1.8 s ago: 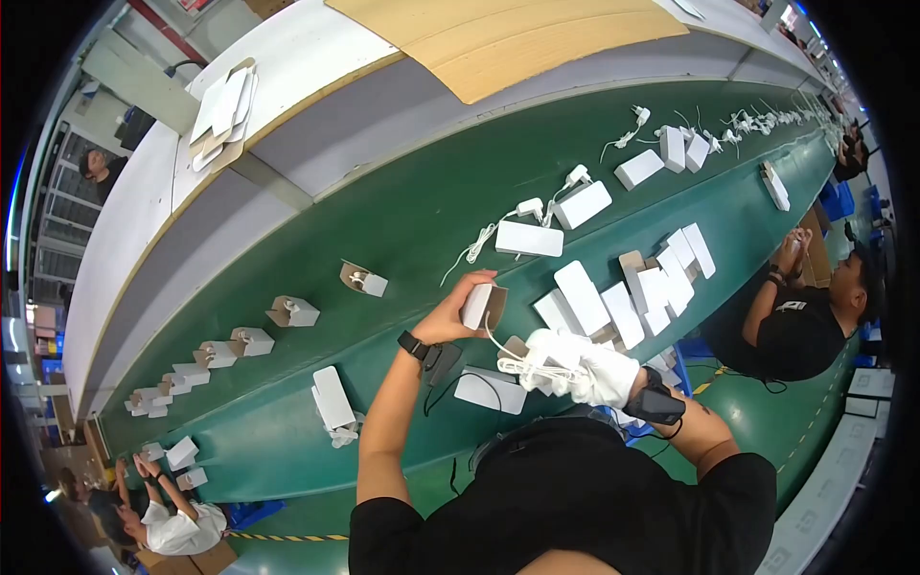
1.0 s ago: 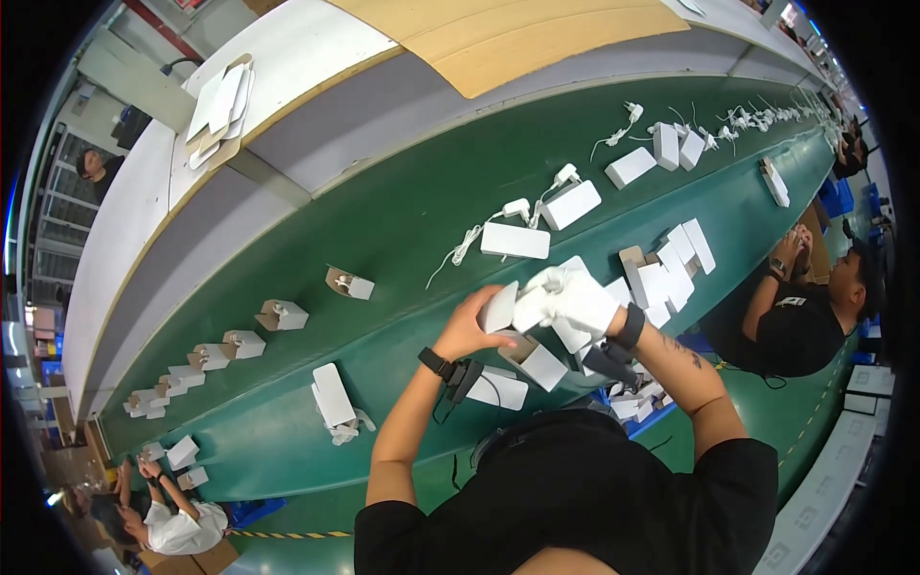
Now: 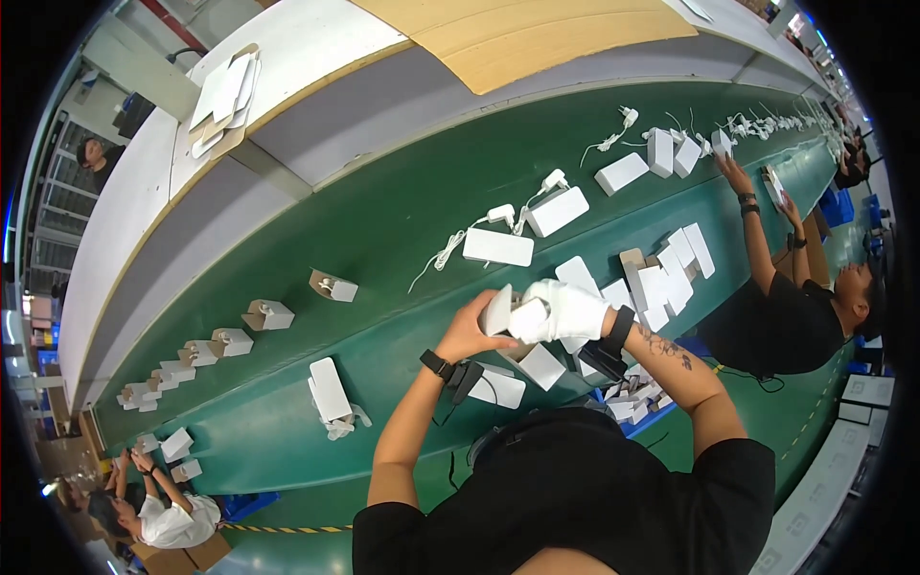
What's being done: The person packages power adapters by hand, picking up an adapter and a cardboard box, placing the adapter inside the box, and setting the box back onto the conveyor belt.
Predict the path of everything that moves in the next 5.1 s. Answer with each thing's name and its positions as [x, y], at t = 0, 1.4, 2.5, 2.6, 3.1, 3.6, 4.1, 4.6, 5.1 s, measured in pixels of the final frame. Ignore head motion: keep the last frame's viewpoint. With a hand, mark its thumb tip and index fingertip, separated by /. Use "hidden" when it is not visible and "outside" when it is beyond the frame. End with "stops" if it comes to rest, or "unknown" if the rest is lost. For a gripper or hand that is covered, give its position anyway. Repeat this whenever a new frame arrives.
white cardboard box: [497, 312] [470, 311] [424, 260] [343, 228] [310, 254] stops
white cardboard box: [497, 247] [497, 247] [497, 247] [497, 247] [497, 247] [497, 247] [497, 247] [429, 269] [477, 283]
white power adapter with cord: [528, 319] [554, 338] [425, 261] [346, 232] [310, 252] stops
white power adapter with cord: [500, 214] [500, 214] [500, 214] [500, 214] [449, 217] [504, 179] [514, 246] [527, 257] [502, 253]
left hand: [513, 345]/[505, 293] [480, 339]/[459, 295] [456, 298]/[426, 264] [381, 255]/[352, 238] [355, 303]/[317, 299] [501, 282]/[538, 278] [488, 262]/[499, 240] [427, 300]/[415, 255] [488, 327]/[485, 273]
right hand: [529, 332]/[527, 305] [578, 323]/[556, 325] [487, 260]/[479, 246] [468, 235]/[458, 221] [463, 233]/[465, 228] [510, 205]/[502, 185] [518, 301]/[512, 280] [557, 287]/[528, 284] [504, 299]/[509, 281]

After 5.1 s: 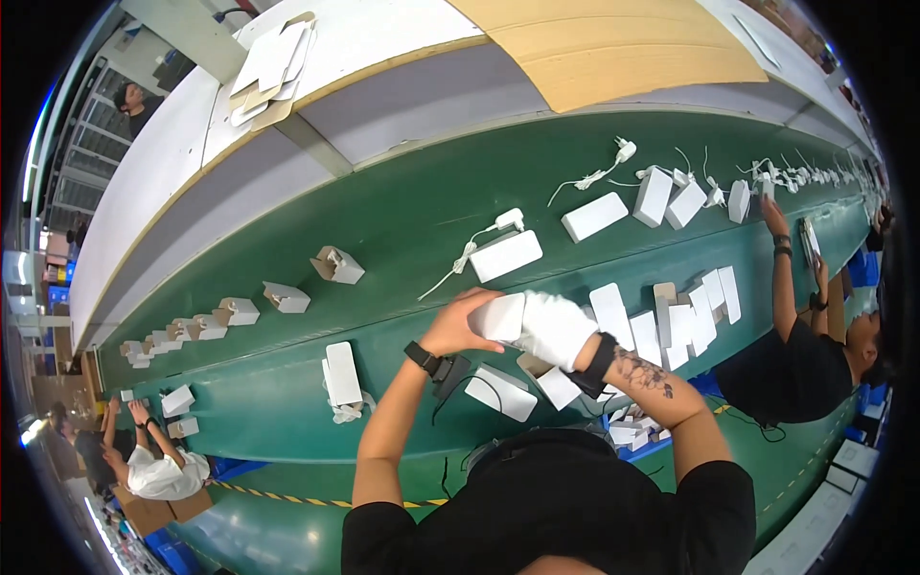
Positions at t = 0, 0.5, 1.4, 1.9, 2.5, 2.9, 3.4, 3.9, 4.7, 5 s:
white cardboard box: [496, 319] [402, 258] [340, 258] stops
white cardboard box: [505, 256] [505, 256] [505, 256] [505, 256] [471, 270] [495, 294] [484, 295] [502, 305] [504, 283] [428, 244]
white power adapter with cord: [523, 319] [405, 256] [338, 254] stops
white power adapter with cord: [509, 218] [499, 220] [545, 269] [542, 299] [560, 316] [520, 307] [562, 275] [524, 308] [515, 278] [427, 242]
white power adapter with cord: [625, 151] [625, 151] [625, 151] [625, 151] [625, 151] [625, 151] [625, 151] [625, 151] [625, 151] [559, 161]
left hand: [501, 349]/[506, 295] [431, 280]/[407, 251] [490, 263]/[515, 260] [505, 285]/[491, 248] [479, 294]/[481, 251] [501, 334]/[509, 280] [489, 322]/[485, 280] [506, 340]/[513, 289] [515, 316]/[504, 275] [448, 276]/[423, 241]
right hand: [520, 328]/[529, 310] [496, 217]/[505, 219] [554, 278]/[539, 256] [535, 328]/[536, 295] [585, 315]/[560, 306] [520, 314]/[526, 302] [574, 297]/[573, 270] [535, 318]/[529, 300] [517, 298]/[510, 291] [556, 166]/[560, 166]

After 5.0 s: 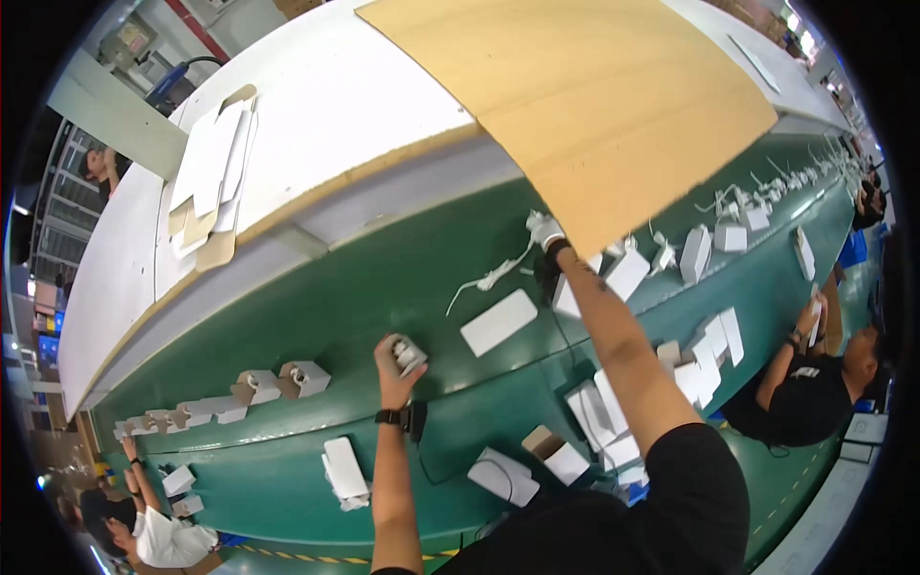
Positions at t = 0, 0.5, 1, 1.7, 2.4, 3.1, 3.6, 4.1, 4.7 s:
white cardboard box: [407, 355] [351, 396] stops
white cardboard box: [499, 322] [499, 322] [499, 322] [492, 360] [535, 390] [436, 352] stops
white cardboard box: [569, 293] [569, 293] [569, 293] [569, 293] [569, 293] [569, 293] [569, 293] [569, 293] [475, 316]
white power adapter with cord: [405, 354] [354, 392] stops
white power adapter with cord: [538, 226] [562, 284] [626, 445] [622, 405] [567, 403] [435, 349] stops
white power adapter with cord: hidden hidden [566, 287] [566, 287] [566, 287] [584, 241] [652, 398] [598, 390] [617, 338]
left hand: [431, 367]/[402, 333] [510, 349]/[546, 349] [532, 352]/[556, 331] [489, 378]/[485, 327] [533, 410]/[526, 359] [426, 362]/[405, 344] [537, 340]/[561, 334] [540, 351]/[555, 329] [485, 335]/[458, 300]
right hand: [533, 225]/[537, 223] [541, 276]/[532, 253] [548, 393]/[569, 354] [593, 363]/[557, 357] [534, 392]/[536, 385] [571, 256]/[588, 245] [608, 396]/[612, 377] [554, 383]/[551, 364] [612, 362]/[595, 342]

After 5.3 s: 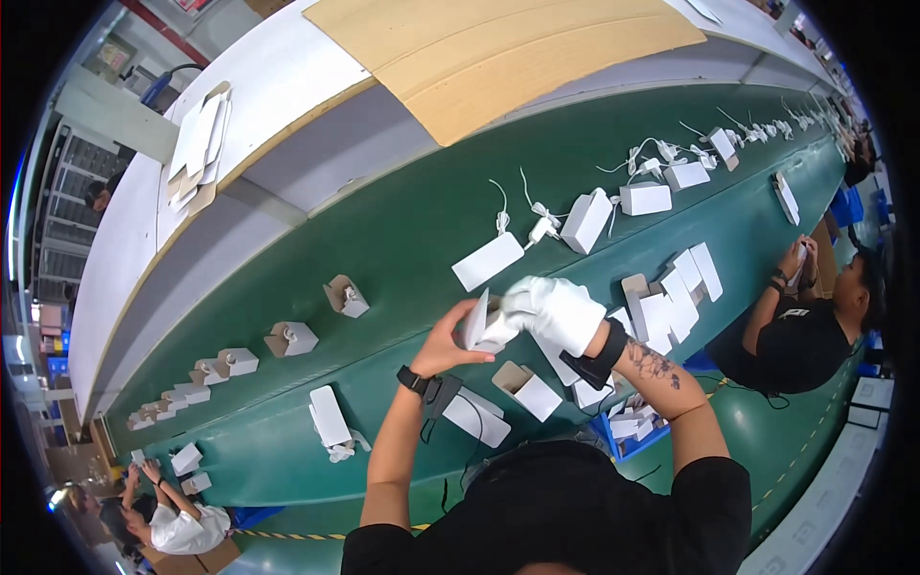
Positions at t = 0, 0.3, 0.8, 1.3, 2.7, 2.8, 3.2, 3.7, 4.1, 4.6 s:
white cardboard box: [479, 325] [470, 310] [370, 289] stops
white cardboard box: [487, 262] [487, 262] [487, 262] [487, 262] [491, 331] [488, 330] [432, 306] [343, 315] stops
white cardboard box: [586, 221] [586, 221] [586, 221] [586, 221] [586, 221] [586, 221] [586, 221] [586, 221] [442, 282] [372, 300]
white power adapter with cord: [502, 325] [472, 310] [369, 285] stops
white power adapter with cord: [542, 229] [542, 229] [535, 226] [559, 293] [514, 339] [511, 331] [433, 303] [382, 308] stops
white power adapter with cord: hidden hidden hidden hidden hidden hidden hidden [527, 235] [492, 267] [481, 276]
left hand: [493, 362]/[485, 301] [487, 337]/[470, 291] [401, 296]/[348, 278] [485, 299]/[502, 283] [491, 374]/[485, 316] [497, 374]/[488, 318] [454, 317]/[425, 284] [413, 308]/[353, 280] [391, 350]/[367, 343] [353, 330]/[352, 332]
right hand: [509, 334]/[509, 315] [496, 296]/[502, 282] [526, 231]/[543, 221] [569, 290]/[551, 263] [498, 359]/[496, 342] [513, 345]/[512, 331] [544, 242]/[552, 247] [512, 238]/[526, 242] [501, 269]/[482, 266] [484, 280]/[472, 274]

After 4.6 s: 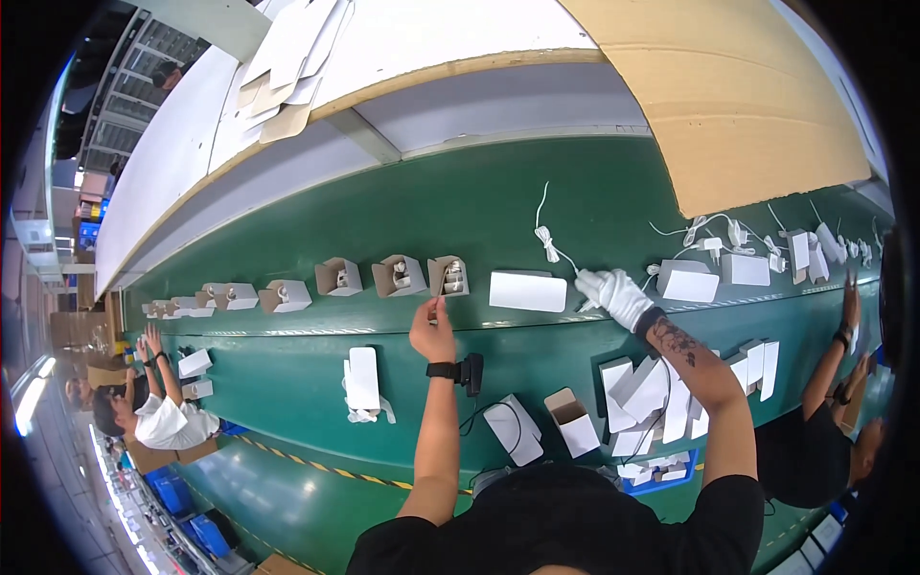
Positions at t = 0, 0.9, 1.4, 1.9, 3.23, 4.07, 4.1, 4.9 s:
white cardboard box: [528, 290] [528, 290] [528, 290] [508, 305] [445, 292] [389, 300] stops
white power adapter with cord: [591, 287] [604, 338] [573, 346] [603, 351] [451, 283] [385, 296] stops
white power adapter with cord: hidden [702, 265] [702, 265] [702, 265] [647, 257] [692, 284] [688, 312] [558, 429]
left hand: [442, 299]/[438, 301] [553, 302]/[584, 296] [569, 308]/[571, 281] [516, 326]/[515, 276] [469, 310]/[431, 268] [554, 388]/[569, 366] [567, 384]/[592, 374] [559, 345]/[570, 334]
right hand: [592, 292]/[583, 282] [601, 375]/[597, 345] [567, 359]/[569, 334] [624, 363]/[597, 335] [631, 244]/[640, 239] [708, 292]/[699, 276] [707, 300]/[705, 282] [564, 411]/[565, 389]

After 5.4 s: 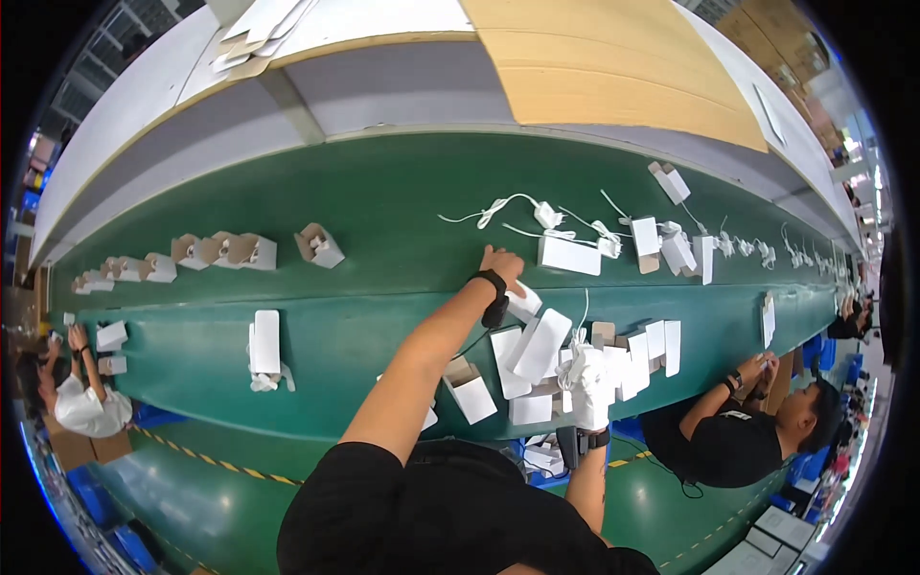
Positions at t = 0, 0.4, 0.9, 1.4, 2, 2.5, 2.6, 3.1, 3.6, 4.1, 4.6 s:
white cardboard box: [522, 300] [510, 311] [479, 304] [490, 324] [434, 252] [318, 259] [289, 306] stops
white power adapter with cord: [581, 362] [584, 350] [521, 326] [511, 334] [418, 241] [307, 260] [287, 302] stops
white power adapter with cord: [546, 214] [546, 214] [546, 214] [546, 214] [546, 214] [551, 219] [545, 214] [571, 335] [464, 361] [448, 397] [451, 385]
left hand: [517, 304]/[517, 273] [489, 325]/[502, 293] [478, 328]/[482, 289] [491, 342]/[497, 303] [444, 285]/[435, 248] [413, 261]/[378, 235] [453, 289]/[453, 277] [463, 296]/[479, 296] [448, 347]/[479, 323] [429, 370]/[446, 354] [447, 371]/[458, 353]
right hand: [582, 370]/[579, 354] [566, 354]/[564, 338] [518, 332]/[520, 312] [519, 333]/[511, 317] [515, 241]/[516, 225] [541, 225]/[539, 215] [538, 221]/[542, 202] [575, 324]/[567, 311] [468, 379]/[456, 354] [466, 399]/[448, 382] [453, 393]/[448, 375]

